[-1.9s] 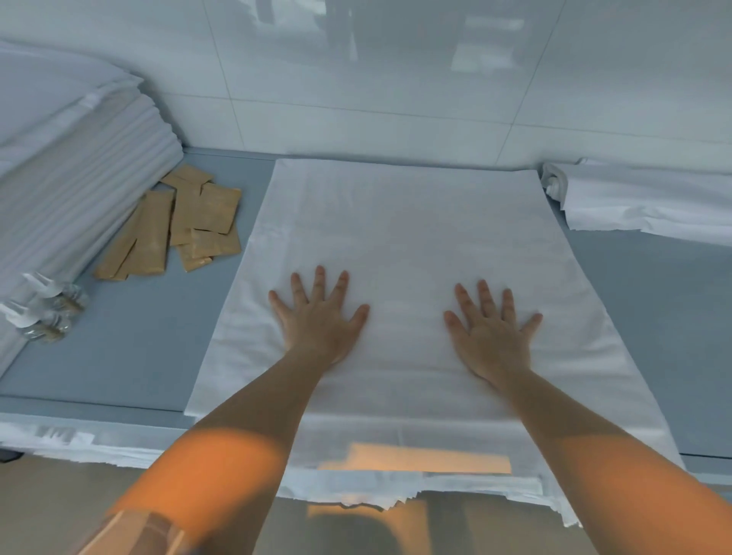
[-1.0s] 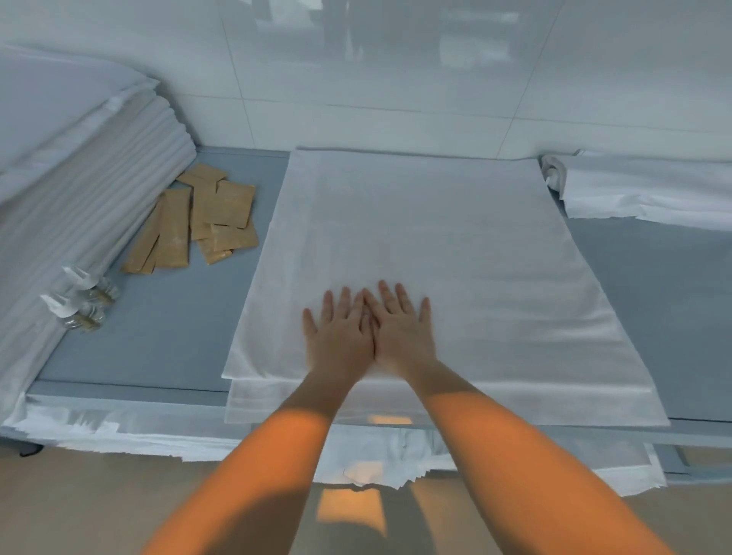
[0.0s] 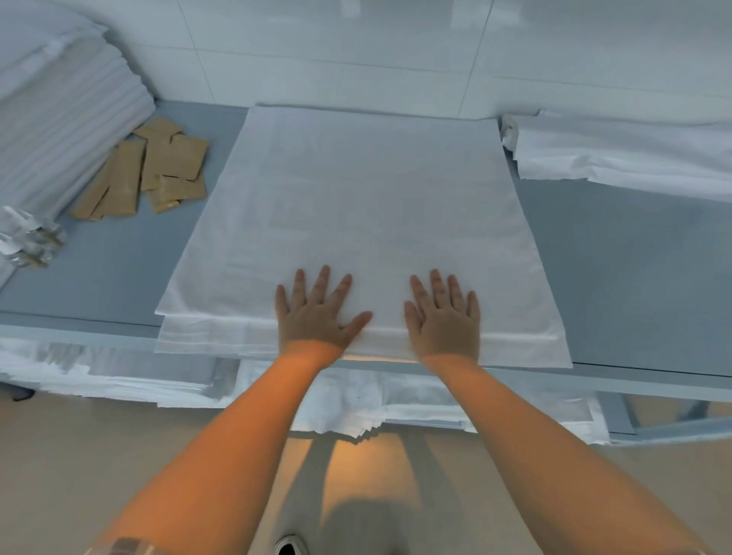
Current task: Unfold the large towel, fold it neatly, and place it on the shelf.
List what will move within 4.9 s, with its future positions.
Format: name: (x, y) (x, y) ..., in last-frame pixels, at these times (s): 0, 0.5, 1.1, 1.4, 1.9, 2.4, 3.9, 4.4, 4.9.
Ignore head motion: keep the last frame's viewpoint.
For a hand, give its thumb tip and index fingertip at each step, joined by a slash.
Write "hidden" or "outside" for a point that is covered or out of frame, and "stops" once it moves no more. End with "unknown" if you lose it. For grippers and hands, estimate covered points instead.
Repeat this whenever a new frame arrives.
left hand: (366, 311)/(346, 273) (333, 315)/(331, 283) (263, 309)/(279, 273) (242, 329)/(271, 286) (289, 338)/(294, 306) (287, 280)/(281, 246) (272, 212)/(273, 205) (290, 212)/(273, 186) (261, 204)/(236, 180)
right hand: (411, 303)/(416, 277) (416, 310)/(398, 286) (430, 335)/(414, 296) (417, 333)/(414, 295) (384, 335)/(367, 297) (310, 293)/(307, 261) (294, 221)/(290, 201) (285, 194)/(279, 175) (256, 193)/(243, 181)

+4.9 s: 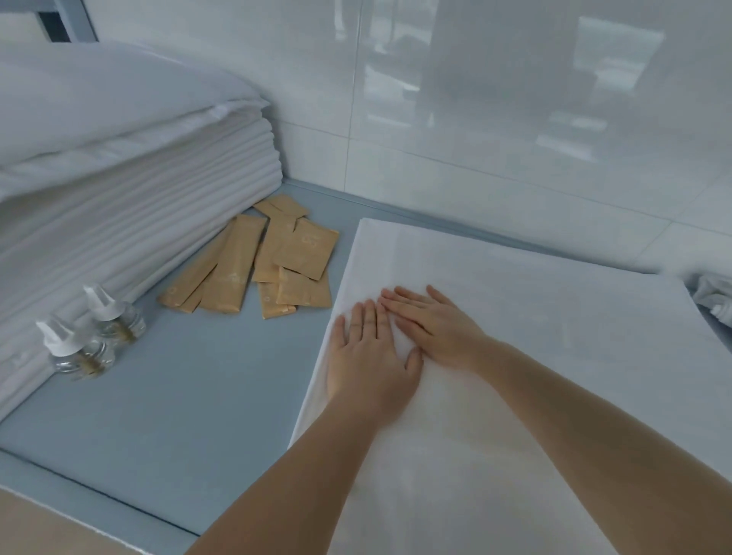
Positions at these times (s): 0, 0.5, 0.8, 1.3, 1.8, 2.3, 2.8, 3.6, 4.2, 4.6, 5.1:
left hand: (415, 340)/(378, 295) (420, 341)/(390, 293) (432, 333)/(396, 293) (525, 363)/(466, 309) (606, 399)/(542, 335) (611, 400)/(569, 345) (703, 468)/(662, 394) (595, 485)/(559, 407) outside/(540, 541) outside/(415, 523) outside
right hand: (399, 314)/(381, 293) (383, 245)/(378, 229) (422, 298)/(405, 280) (464, 256)/(462, 236) (527, 305)/(517, 278) (586, 303)/(580, 280) (659, 320)/(665, 302) (703, 470)/(696, 427) outside/(608, 554) outside outside

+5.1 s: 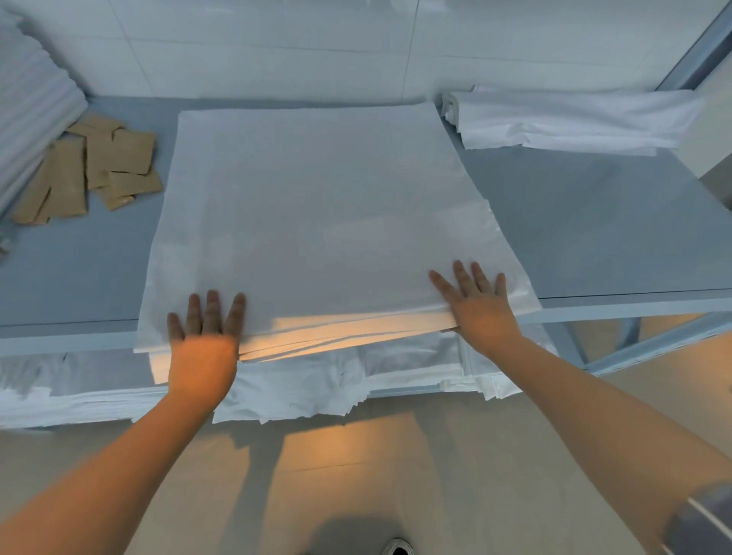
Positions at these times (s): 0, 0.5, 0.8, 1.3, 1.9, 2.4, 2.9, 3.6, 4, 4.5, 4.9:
large white towel: (320, 229) (332, 230) (329, 248) (338, 295) (354, 342) (326, 302) (331, 233) (326, 255) (321, 252) stops
left hand: (206, 356)/(230, 303) (190, 353)/(228, 312) (140, 414)/(168, 388) (71, 431)/(106, 416) (48, 394)/(90, 381) (55, 250)/(68, 219) (176, 136)/(151, 141) (201, 181)/(201, 169) (289, 209)/(294, 190) (331, 276)/(332, 225) (355, 306)/(370, 264)
right hand: (444, 318)/(435, 268) (487, 321)/(447, 292) (507, 357)/(468, 331) (562, 394)/(542, 377) (582, 416)/(572, 410) (569, 211)/(558, 191) (458, 132)/(458, 124) (407, 179)/(416, 167) (340, 209)/(334, 186) (341, 253)/(364, 220) (371, 337)/(381, 277)

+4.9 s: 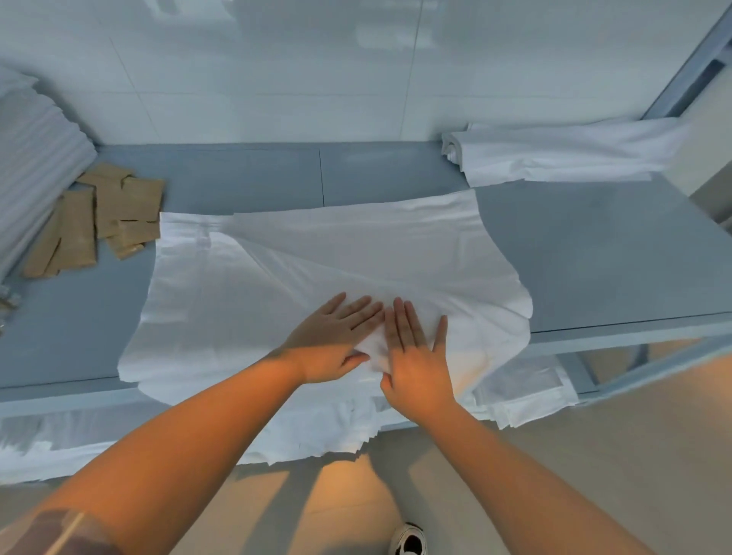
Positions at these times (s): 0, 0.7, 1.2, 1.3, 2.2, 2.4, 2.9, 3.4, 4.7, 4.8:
large white towel: (326, 303) (342, 318) (369, 358) (370, 363) (387, 391) (393, 394) (396, 397) (393, 394) (399, 439) (401, 458)
left hand: (371, 349)/(384, 305) (312, 300)/(324, 284) (278, 440)/(311, 410) (291, 477)/(322, 430) (463, 480)/(463, 456) (497, 462)/(482, 449) (464, 552)/(489, 512) (457, 552)/(483, 515) outside outside
right hand: (388, 379)/(395, 317) (497, 390)/(468, 339) (533, 449)/(530, 427) (547, 462)/(546, 446) (588, 455)/(579, 456) (537, 475)/(559, 463) (614, 489)/(537, 456) (600, 510)/(589, 470) (715, 461)/(700, 443) (723, 469)/(713, 451)

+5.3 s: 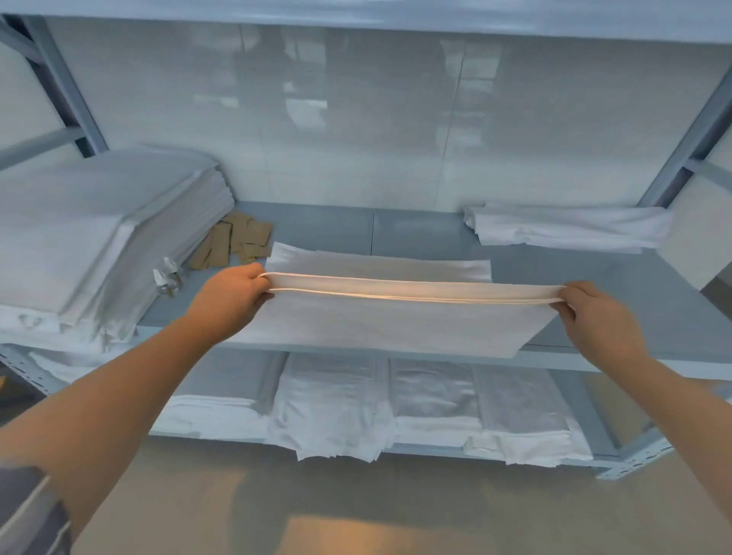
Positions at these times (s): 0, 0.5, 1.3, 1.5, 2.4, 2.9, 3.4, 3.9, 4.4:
large white towel: (395, 303) (390, 275) (376, 288) (376, 288) (376, 288) (376, 288) (390, 281) (409, 281) (391, 276)
left hand: (262, 298)/(258, 292) (286, 235)/(285, 233) (362, 277)/(361, 267) (385, 297)/(385, 280) (354, 310)/(350, 292) (324, 307)/(314, 289) (340, 295)/(337, 277) (352, 261)/(342, 247) (358, 250)/(344, 238)
right hand: (560, 305)/(564, 300) (509, 247)/(515, 251) (421, 282)/(419, 272) (389, 292)/(387, 279) (364, 311)/(365, 294) (431, 301)/(442, 285) (415, 295)/(407, 277) (407, 281)/(408, 263) (360, 250)/(353, 240)

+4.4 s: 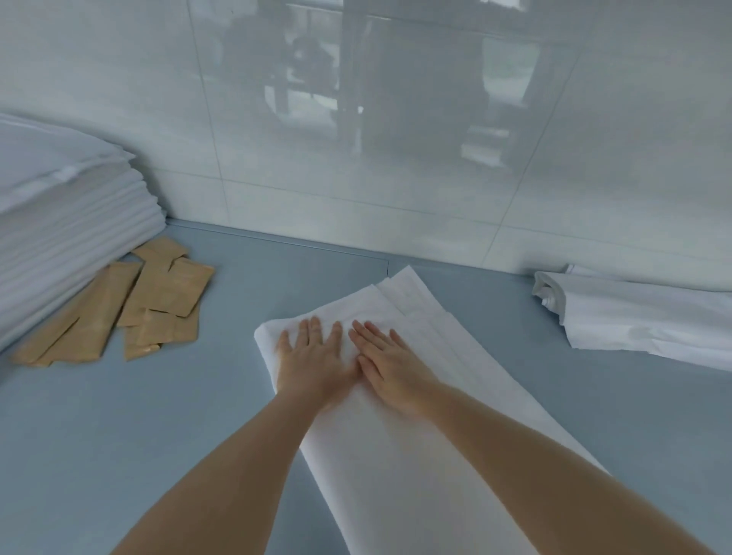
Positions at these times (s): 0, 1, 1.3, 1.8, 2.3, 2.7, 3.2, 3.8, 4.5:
large white towel: (423, 435) (428, 448) (431, 466) (440, 476) (441, 436) (457, 443) stops
left hand: (358, 351)/(335, 317) (356, 318)/(357, 319) (402, 418)/(382, 374) (410, 416)/(393, 367) (420, 411)/(408, 368) (414, 477)/(405, 422) outside/(419, 504) outside outside
right hand: (363, 354)/(351, 327) (403, 425)/(396, 379) (410, 410)/(407, 371) (448, 430)/(447, 386) (455, 408)/(456, 373) (486, 465)/(488, 420) outside/(455, 511) outside outside

